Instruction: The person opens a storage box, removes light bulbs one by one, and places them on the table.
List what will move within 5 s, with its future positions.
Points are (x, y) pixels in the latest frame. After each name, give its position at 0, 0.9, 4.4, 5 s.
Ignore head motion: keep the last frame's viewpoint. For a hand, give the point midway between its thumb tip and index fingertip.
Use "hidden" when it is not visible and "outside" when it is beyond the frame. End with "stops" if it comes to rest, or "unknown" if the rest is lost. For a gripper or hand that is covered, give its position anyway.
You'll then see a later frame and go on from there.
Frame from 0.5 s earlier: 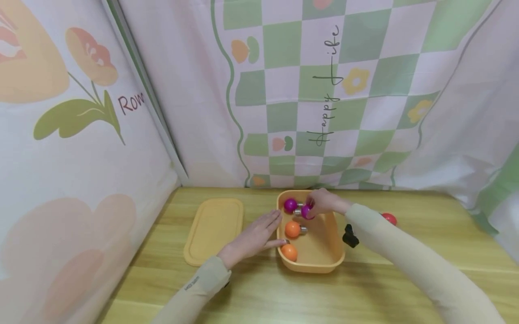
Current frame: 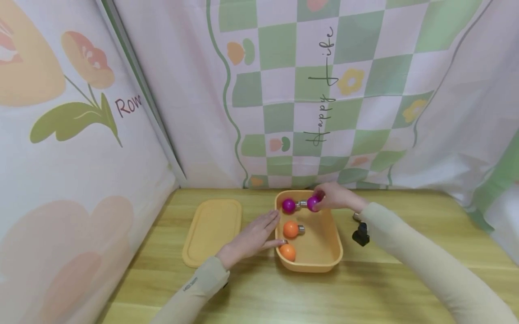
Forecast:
purple light bulb: (311, 204) (345, 194) hidden (400, 217)
right hand: (324, 205) (355, 196) unknown

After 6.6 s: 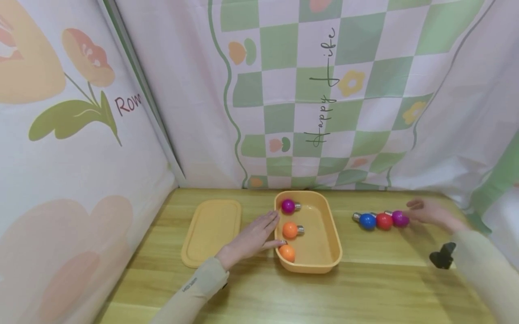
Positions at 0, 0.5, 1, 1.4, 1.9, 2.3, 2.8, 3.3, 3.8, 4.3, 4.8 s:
purple light bulb: (289, 206) (289, 206) (289, 206) (289, 206) (289, 206) (289, 206) (288, 206) (291, 211) (295, 213) (298, 210) (316, 197)
right hand: (416, 209) (399, 197) (364, 194) (335, 190) (313, 197) (304, 201) (300, 205) (301, 209) (306, 213) (308, 210) (325, 198)

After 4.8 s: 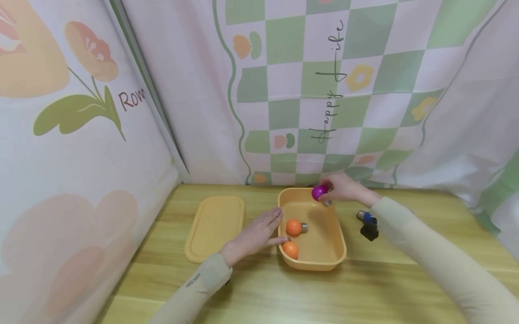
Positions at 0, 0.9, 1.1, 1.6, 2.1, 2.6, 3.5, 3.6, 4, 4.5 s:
purple light bulb: (320, 194) (360, 215) (365, 220) (378, 233) (382, 234) (382, 235) stops
right hand: (330, 196) (369, 215) (374, 221) (389, 232) (393, 234) (394, 234) (396, 236) (396, 235) (396, 234) (398, 239)

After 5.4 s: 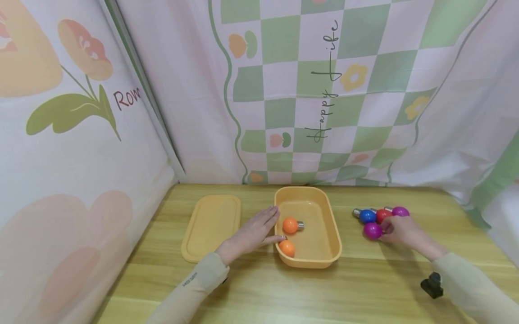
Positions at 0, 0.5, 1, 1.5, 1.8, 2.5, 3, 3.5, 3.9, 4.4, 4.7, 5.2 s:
right hand: (392, 233) (392, 234) (392, 233) (394, 232) (394, 234) (392, 240) (393, 241) (394, 241) (395, 242) (396, 243) (395, 244) (391, 240)

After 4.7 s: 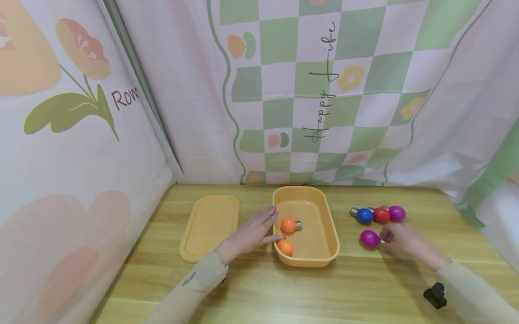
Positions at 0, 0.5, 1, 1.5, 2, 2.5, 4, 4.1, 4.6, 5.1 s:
right hand: (392, 243) (388, 239) (386, 239) (388, 240) (387, 239) (387, 238) (306, 217) (303, 218) (301, 224) (300, 224)

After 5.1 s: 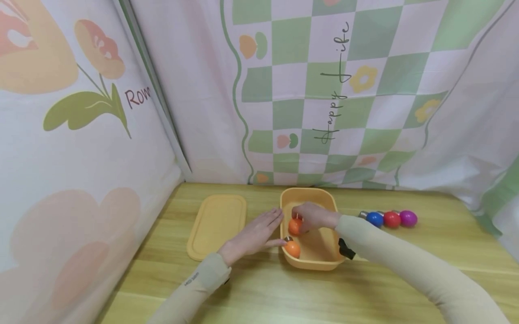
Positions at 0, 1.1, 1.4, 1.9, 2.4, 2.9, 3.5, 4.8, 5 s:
orange light bulb: (296, 227) (350, 199) (373, 206) (394, 223) (396, 233) (394, 233) (392, 235) (393, 239) (393, 239)
right hand: (308, 226) (360, 202) (383, 207) (404, 225) (408, 233) (406, 233) (408, 234) (366, 220) (352, 223)

